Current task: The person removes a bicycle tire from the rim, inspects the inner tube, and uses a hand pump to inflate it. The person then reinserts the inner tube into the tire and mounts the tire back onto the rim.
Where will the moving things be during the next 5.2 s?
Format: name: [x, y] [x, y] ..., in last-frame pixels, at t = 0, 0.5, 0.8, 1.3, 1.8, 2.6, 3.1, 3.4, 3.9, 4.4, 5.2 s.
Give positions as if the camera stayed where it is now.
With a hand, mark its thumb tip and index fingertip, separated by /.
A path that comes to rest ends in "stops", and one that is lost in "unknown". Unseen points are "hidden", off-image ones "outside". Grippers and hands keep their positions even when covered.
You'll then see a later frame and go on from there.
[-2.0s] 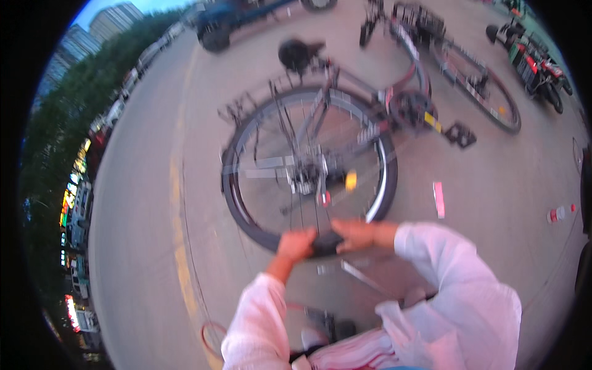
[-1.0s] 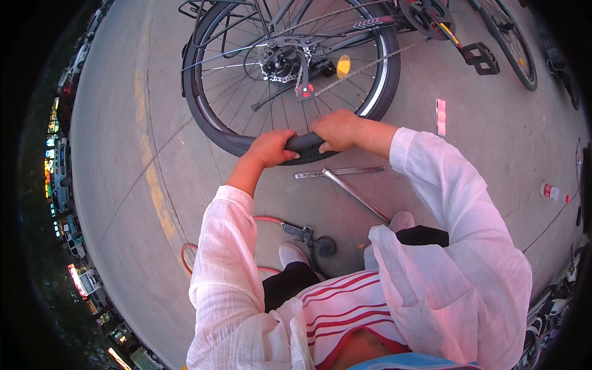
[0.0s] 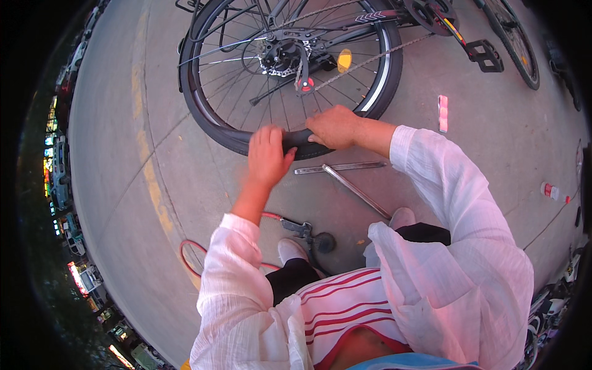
left hand: [289, 147]/[283, 130] [305, 161]/[299, 144] [305, 161]/[300, 146] [301, 161]/[297, 142] [312, 161]/[310, 144] [308, 162]/[305, 148] [311, 164]/[306, 149] [291, 169]/[285, 150] [270, 169]/[261, 153] [291, 166]/[285, 150] [260, 148]/[253, 155]
right hand: [313, 140]/[317, 129] [309, 134]/[310, 124] [303, 146]/[303, 140] [345, 149]/[338, 136] [335, 154]/[323, 143] [330, 154]/[322, 146] [330, 154]/[324, 147] [329, 158]/[325, 145] [311, 162]/[302, 151] [334, 153]/[325, 142] [355, 125]/[350, 115]

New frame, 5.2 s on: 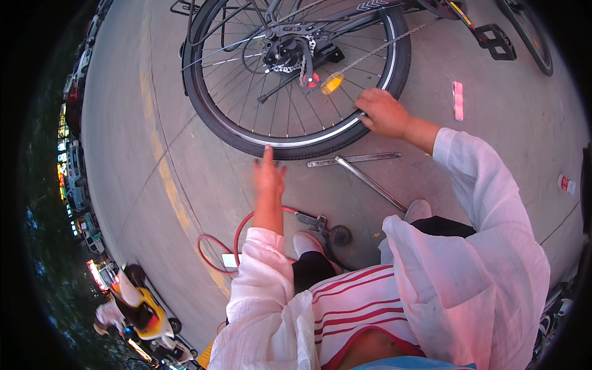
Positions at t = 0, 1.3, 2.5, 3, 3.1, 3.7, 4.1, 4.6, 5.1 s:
left hand: [269, 146]/[264, 151] [284, 159]/[288, 163] [290, 249]/[279, 217] unknown
right hand: [363, 118]/[358, 109] [334, 121]/[334, 120] [336, 125]/[334, 124] [336, 125]/[333, 123] [335, 125]/[332, 123] [335, 125]/[332, 122] [332, 122]/[335, 120] [332, 123]/[335, 120] [334, 124]/[332, 124]

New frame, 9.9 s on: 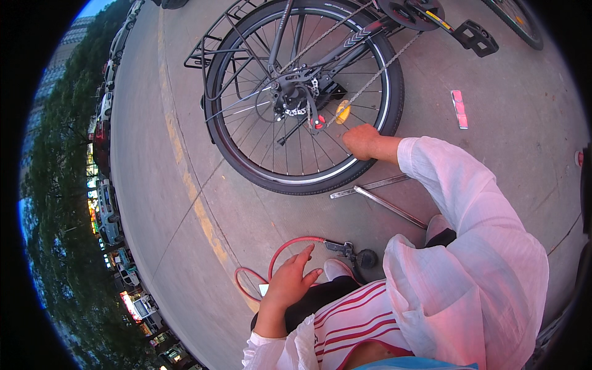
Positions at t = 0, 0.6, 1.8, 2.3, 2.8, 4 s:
right hand: [358, 149]/[356, 146] [358, 148]/[356, 145] [362, 144]/[359, 141] [356, 169]/[351, 148] [351, 186]/[348, 166] [338, 183]/[353, 171]

